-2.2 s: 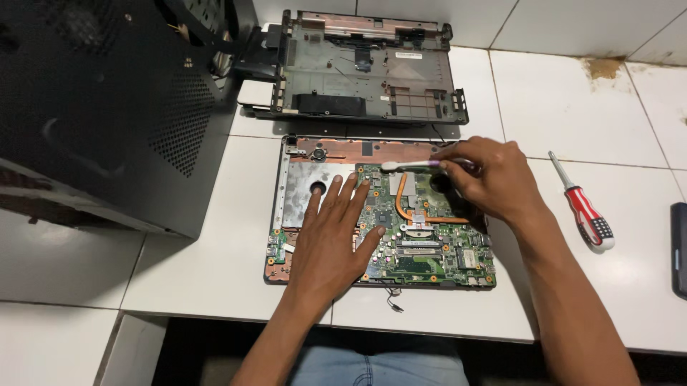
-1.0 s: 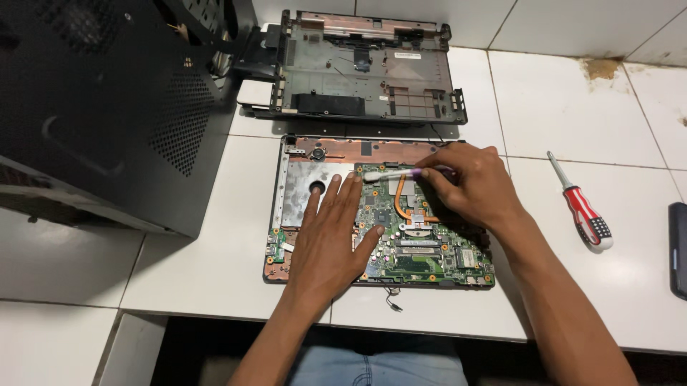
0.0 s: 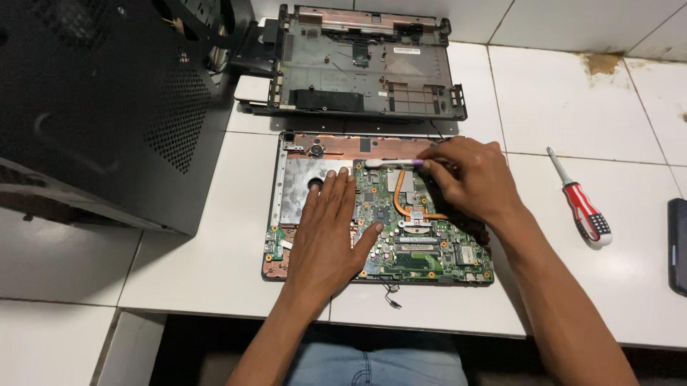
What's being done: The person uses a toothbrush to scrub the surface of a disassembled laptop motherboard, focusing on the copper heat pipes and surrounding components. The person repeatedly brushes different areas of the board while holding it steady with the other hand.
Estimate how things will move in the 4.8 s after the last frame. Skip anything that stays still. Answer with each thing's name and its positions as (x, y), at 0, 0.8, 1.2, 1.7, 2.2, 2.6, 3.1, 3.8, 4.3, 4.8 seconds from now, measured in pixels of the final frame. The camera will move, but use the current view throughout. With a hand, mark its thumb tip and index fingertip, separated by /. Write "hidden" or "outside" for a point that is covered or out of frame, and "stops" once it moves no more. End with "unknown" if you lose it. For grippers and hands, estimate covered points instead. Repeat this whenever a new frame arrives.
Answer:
white and purple toothbrush: (416, 162) (410, 176) (409, 178) (409, 177) (411, 178) (416, 210) (404, 285) (383, 291) (406, 314) (449, 299)
left hand: (382, 226)/(352, 180) (382, 226)/(350, 178) (382, 227)/(350, 179) (382, 227)/(350, 179) (381, 227)/(350, 180) (379, 227)/(349, 180) (342, 242)/(324, 204) (355, 288)/(313, 220) stops
right hand: (425, 164)/(422, 158) (414, 175)/(410, 171) (416, 171)/(411, 169) (417, 173)/(410, 171) (417, 174)/(411, 170) (434, 230)/(424, 214) (406, 306)/(407, 285) (383, 311)/(389, 294) (426, 356)/(412, 312) (462, 353)/(456, 301)

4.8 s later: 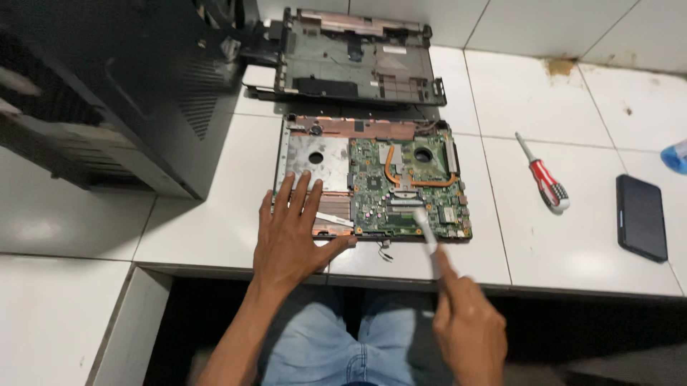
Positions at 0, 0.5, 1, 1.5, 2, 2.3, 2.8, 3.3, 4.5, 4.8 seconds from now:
white and purple toothbrush: (435, 253) (409, 247) (380, 243) (387, 238) (384, 230) (386, 236) (378, 232) (392, 191) (459, 174) (415, 139)
laptop chassis with green motherboard: (370, 177) (370, 177) (370, 177) (370, 177) (370, 177) (370, 177) (370, 177) (370, 177) (372, 225) (365, 224)
left hand: (353, 240)/(320, 183) (355, 240)/(320, 180) (356, 237)/(318, 177) (356, 237)/(319, 177) (356, 238)/(318, 177) (355, 238)/(318, 177) (357, 237)/(319, 176) (354, 237)/(317, 179) (310, 219)/(287, 183) (317, 253)/(282, 235)
right hand: (446, 299)/(441, 253) (428, 284)/(417, 245) (402, 278)/(384, 236) (407, 270)/(390, 229) (406, 261)/(388, 223) (410, 271)/(389, 227) (393, 271)/(382, 225) (422, 205)/(394, 185) (462, 184)/(464, 174) (419, 144)/(425, 137)

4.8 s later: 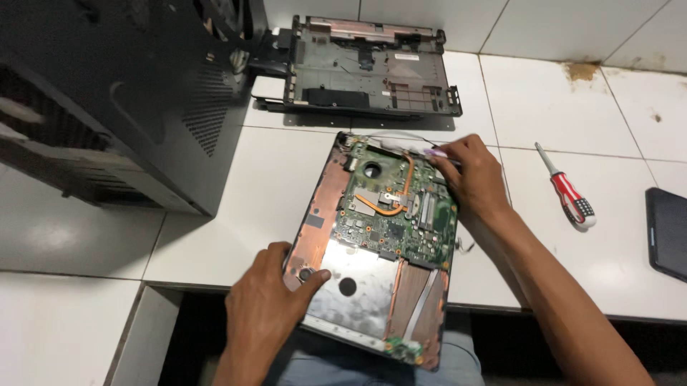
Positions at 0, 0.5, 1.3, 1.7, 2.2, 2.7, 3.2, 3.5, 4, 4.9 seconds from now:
white and purple toothbrush: (427, 152) (438, 167) (453, 224) (473, 194) (442, 211) (467, 197) (455, 217) (422, 222) (407, 209) (390, 201)
laptop chassis with green motherboard: (376, 242) (390, 212) stops
left hand: (326, 274)/(290, 254) (361, 254)/(317, 234) (353, 221)/(349, 181) (403, 189)/(412, 160) (344, 210)/(352, 195) (378, 175)/(379, 173) (338, 221)/(335, 218) (353, 217)/(365, 182) (350, 218)/(347, 172) (353, 218)/(343, 173)
right hand: (431, 158)/(438, 150) (441, 178)/(442, 164) (476, 255)/(458, 220) (484, 211)/(476, 200) (457, 228)/(443, 204) (471, 216)/(468, 191) (462, 227)/(457, 209) (438, 237)/(426, 217) (423, 217)/(411, 205) (401, 205)/(385, 196)

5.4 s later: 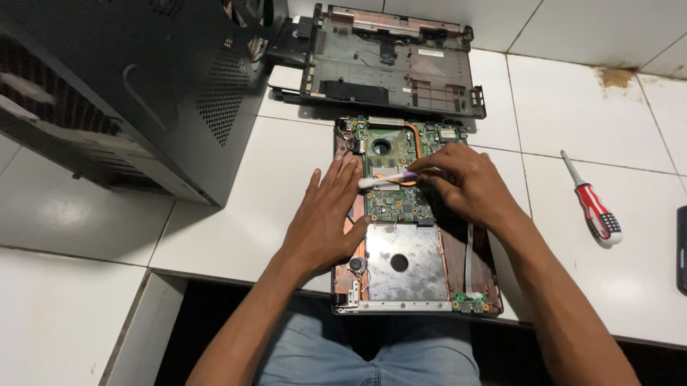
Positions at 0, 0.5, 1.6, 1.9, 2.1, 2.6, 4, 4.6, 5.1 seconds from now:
white and purple toothbrush: (408, 176) (405, 181) (473, 204) (483, 220) (468, 222) (458, 208) (438, 169) (487, 211) (466, 263)
left hand: (369, 218)/(360, 169) (368, 219)/(359, 168) (367, 220)/(362, 171) (369, 219)/(363, 165) (366, 218)/(380, 175) stops
right hand: (425, 179)/(413, 169) (427, 186)/(415, 176) (483, 220)/(479, 207) (489, 239)/(488, 222) (471, 241)/(472, 225) (455, 229)/(460, 210) (438, 180)/(444, 176) (495, 225)/(499, 215) (470, 285)/(470, 263)

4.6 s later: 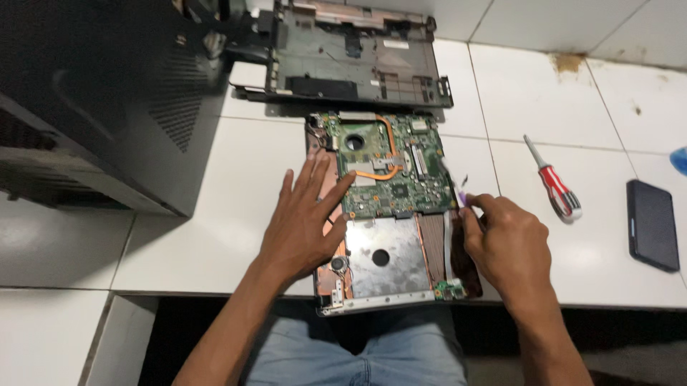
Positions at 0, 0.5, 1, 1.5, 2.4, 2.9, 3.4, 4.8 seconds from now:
white and purple toothbrush: (460, 197) (445, 251) (417, 244) (393, 247) (379, 227) (427, 243) (438, 230) (428, 203)
right hand: (470, 210)/(472, 201) (450, 271)/(449, 250) (424, 265)/(422, 244) (396, 267)/(399, 249) (380, 248)/(383, 229) (428, 267)/(432, 247) (443, 252)/(445, 233) (425, 221)/(438, 213)

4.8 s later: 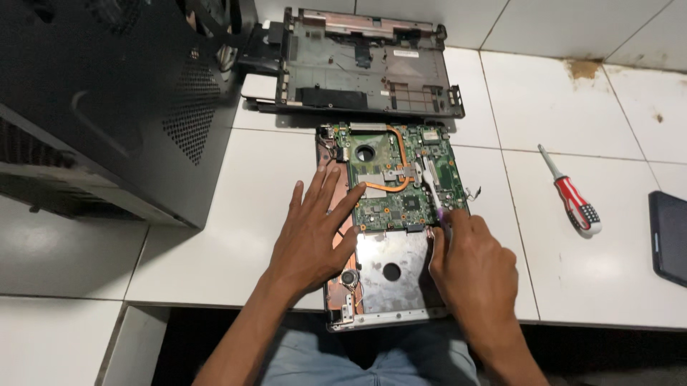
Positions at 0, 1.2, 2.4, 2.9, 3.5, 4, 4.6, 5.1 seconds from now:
white and purple toothbrush: (440, 212) (442, 152) (422, 320) (413, 332) (438, 364) outside (497, 293) (505, 306)
left hand: (354, 228)/(365, 183) (354, 226)/(365, 179) (354, 235)/(348, 185) (358, 235)/(348, 187) (373, 255)/(361, 187) stops
right hand: (436, 231)/(450, 222) (447, 169)/(452, 158) (427, 351)/(415, 311) (428, 365)/(416, 330) outside/(439, 362) outside/(500, 383) (499, 313)/(501, 286) (509, 331)/(508, 300)

